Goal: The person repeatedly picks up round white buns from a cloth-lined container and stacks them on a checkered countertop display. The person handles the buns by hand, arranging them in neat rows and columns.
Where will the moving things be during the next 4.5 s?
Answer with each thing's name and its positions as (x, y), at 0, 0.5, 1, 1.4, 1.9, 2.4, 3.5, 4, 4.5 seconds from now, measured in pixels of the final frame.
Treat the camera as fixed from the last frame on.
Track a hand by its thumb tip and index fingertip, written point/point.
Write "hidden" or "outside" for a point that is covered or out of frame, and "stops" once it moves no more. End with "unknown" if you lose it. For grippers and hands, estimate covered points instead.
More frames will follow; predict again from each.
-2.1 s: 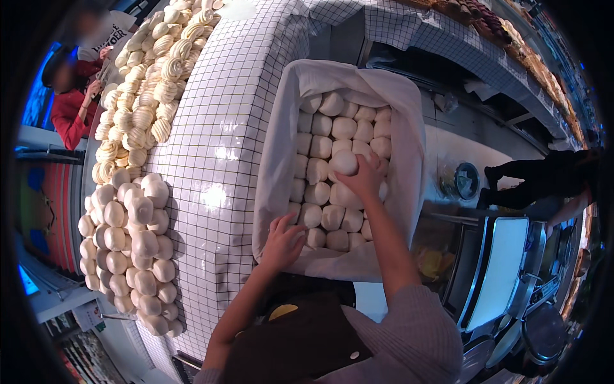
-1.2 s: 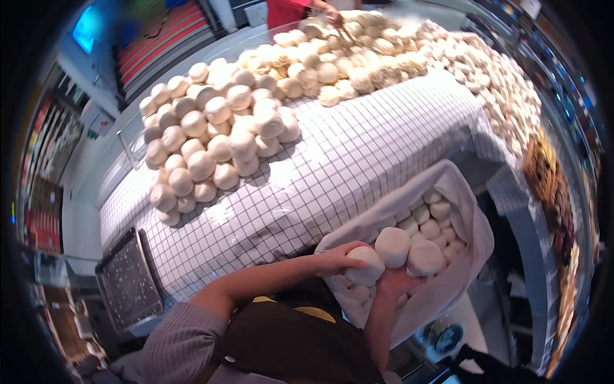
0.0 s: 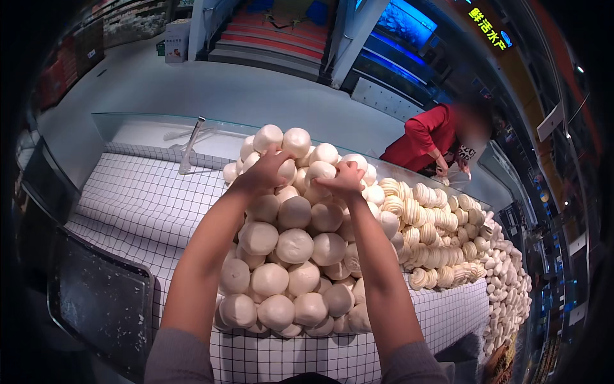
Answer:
round white bun: hidden hidden hidden outside outside outside outside (261, 340) (298, 346)
pair of white buns: hidden hidden hidden hidden outside (425, 383) outside (320, 374) (335, 354)
left hand: (287, 181)/(294, 157) (294, 180)/(295, 143) (266, 259)/(247, 232) outside outside outside outside (279, 367)/(274, 345) (305, 376)/(309, 354)
right hand: (314, 183)/(333, 170) (313, 180)/(341, 160) outside outside outside (414, 371)/(423, 372) outside (312, 375)/(319, 354) (329, 360)/(347, 337)

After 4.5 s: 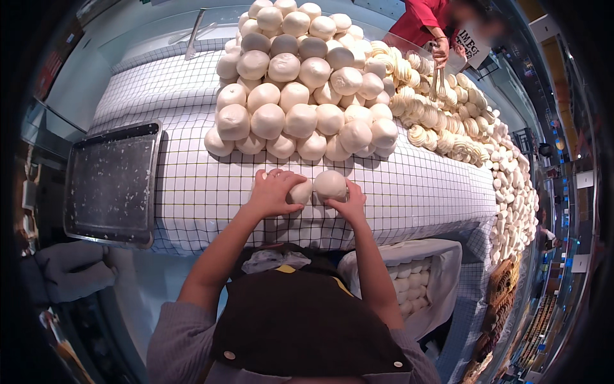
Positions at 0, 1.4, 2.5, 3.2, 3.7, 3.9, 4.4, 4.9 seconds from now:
round white bun: (297, 191) (261, 187) (314, 98) hidden hidden hidden hidden hidden
pair of white buns: (330, 187) (299, 186) (357, 102) (380, 117) stops
left hand: (299, 209)/(302, 181) (284, 204)/(279, 168) (342, 116)/(343, 85) (357, 169)/(372, 155) (345, 286)/(354, 269) (342, 285)/(341, 264) (343, 288)/(345, 266) (344, 281)/(347, 266)
right hand: (325, 197)/(344, 177) (307, 202)/(316, 167) (365, 104)/(374, 88) (386, 278)/(392, 275) (404, 265)/(408, 265) (398, 258)/(399, 264) stops

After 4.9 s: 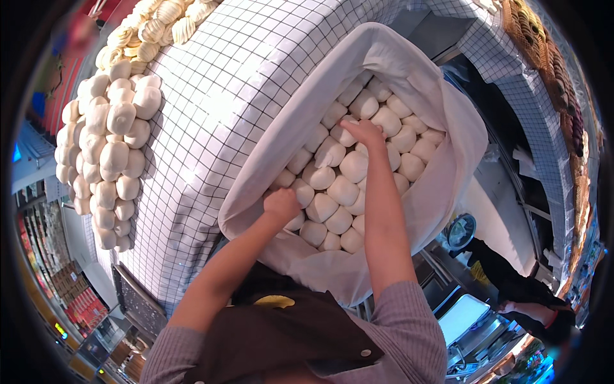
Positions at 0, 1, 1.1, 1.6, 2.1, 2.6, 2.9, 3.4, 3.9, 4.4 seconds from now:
round white bun: (353, 132) (387, 149) (380, 158) (380, 166) (385, 169) (317, 194) (311, 197) (317, 201) (310, 210) (309, 226)
round white bun: (330, 153) (329, 154) (330, 152) (328, 152) (326, 159) (290, 207) (286, 206) (290, 211) hidden hidden
round white bun: (319, 176) (319, 176) (319, 176) (319, 176) (319, 176) (319, 176) (319, 176) (323, 176) (321, 182) (324, 189)
left hand: (299, 208)/(290, 190) (329, 173)/(347, 146) (328, 172)/(342, 147) (336, 170)/(339, 145) (326, 175)/(338, 146) (294, 221)/(296, 191) (298, 219)/(303, 183) (310, 219)/(314, 189) (303, 228)/(306, 199) (303, 238)/(311, 209)
right hand: (339, 128)/(360, 124) (393, 147)/(399, 140) (385, 155)/(393, 151) (386, 161)/(391, 160) (388, 162)/(394, 159) (308, 210)/(322, 180) (305, 210)/(319, 180) (309, 176)/(324, 165) (310, 166)/(326, 161) (319, 202)/(334, 168)

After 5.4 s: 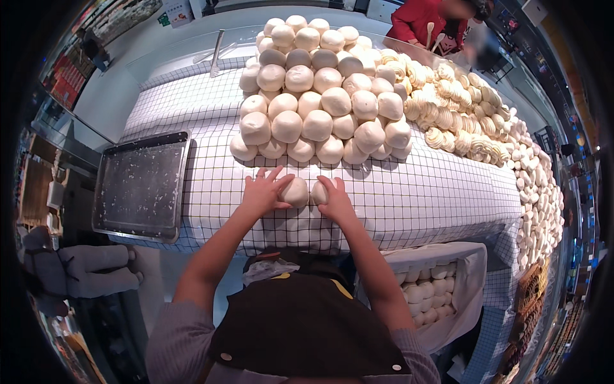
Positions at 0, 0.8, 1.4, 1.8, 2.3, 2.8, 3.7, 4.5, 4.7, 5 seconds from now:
round white bun: (294, 192) (285, 96) (287, 97) (282, 92) stops
round white bun: (269, 192) (258, 91) (261, 91) hidden hidden hidden hidden hidden hidden hidden
round white bun: (321, 192) (308, 100) (311, 95) stops
round white bun: hidden hidden hidden hidden (426, 289) (419, 290) (408, 299) (408, 300) (412, 302) (417, 301)
left hand: (287, 210)/(291, 175) (279, 114)/(290, 85) (284, 117)/(290, 77) (349, 205)/(362, 188) (374, 276)/(379, 275) (390, 298)/(394, 289) (402, 308)/(386, 295) (391, 317)/(386, 298) stops
right hand: (321, 207)/(319, 177) (293, 119)/(302, 92) (298, 126)/(310, 94) (401, 278)/(413, 276) (411, 296)/(424, 301) (415, 281)/(417, 279) (404, 286)/(412, 287) (407, 287)/(415, 288) (410, 292)/(417, 291) (418, 298)/(426, 295)

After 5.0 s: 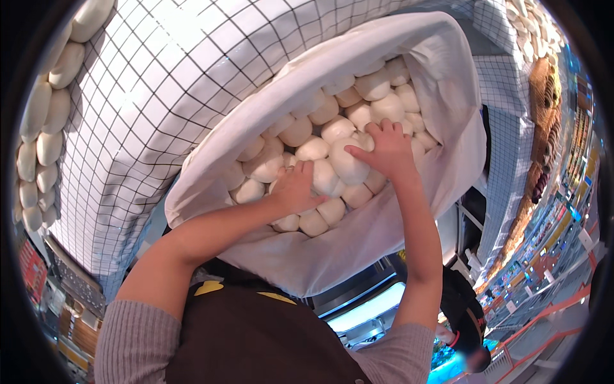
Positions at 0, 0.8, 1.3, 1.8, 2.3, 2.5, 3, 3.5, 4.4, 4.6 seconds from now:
pair of white buns: (313, 179) (316, 185) (334, 192) (157, 184) hidden hidden hidden hidden hidden hidden
round white bun: (350, 159) (360, 171) (383, 192) (254, 163) hidden hidden hidden hidden hidden hidden
left hand: (324, 198)/(308, 167) (313, 211)/(322, 176) (333, 211)/(338, 174) (165, 191)/(158, 159) unknown
right hand: (351, 153)/(370, 135) (354, 188)/(372, 156) (370, 200)/(398, 182) (254, 188)/(281, 144) unknown

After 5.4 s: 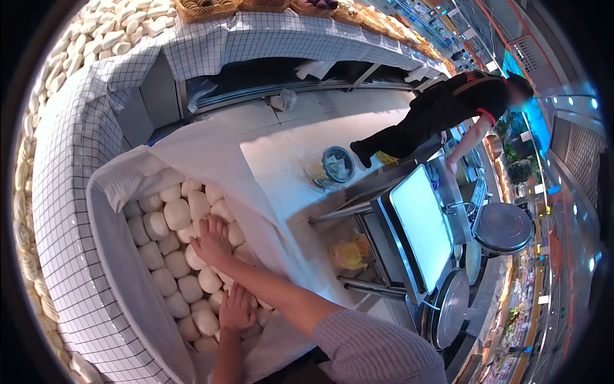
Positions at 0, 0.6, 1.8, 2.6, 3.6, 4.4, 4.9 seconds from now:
pair of white buns: (209, 235) (198, 242) (197, 246) (199, 247) (173, 266) hidden hidden
pair of white buns: hidden hidden (211, 289) (216, 287) (216, 297) (185, 381) hidden
left hand: (254, 311)/(245, 288) (243, 301)/(239, 292) (229, 306)/(222, 288) (205, 244)/(203, 221) (183, 265)/(148, 261) unknown
right hand: (193, 239)/(203, 219) (185, 248)/(194, 224) (210, 266)/(215, 246) (210, 289)/(220, 268) (217, 308)/(209, 286) outside/(164, 369) unknown

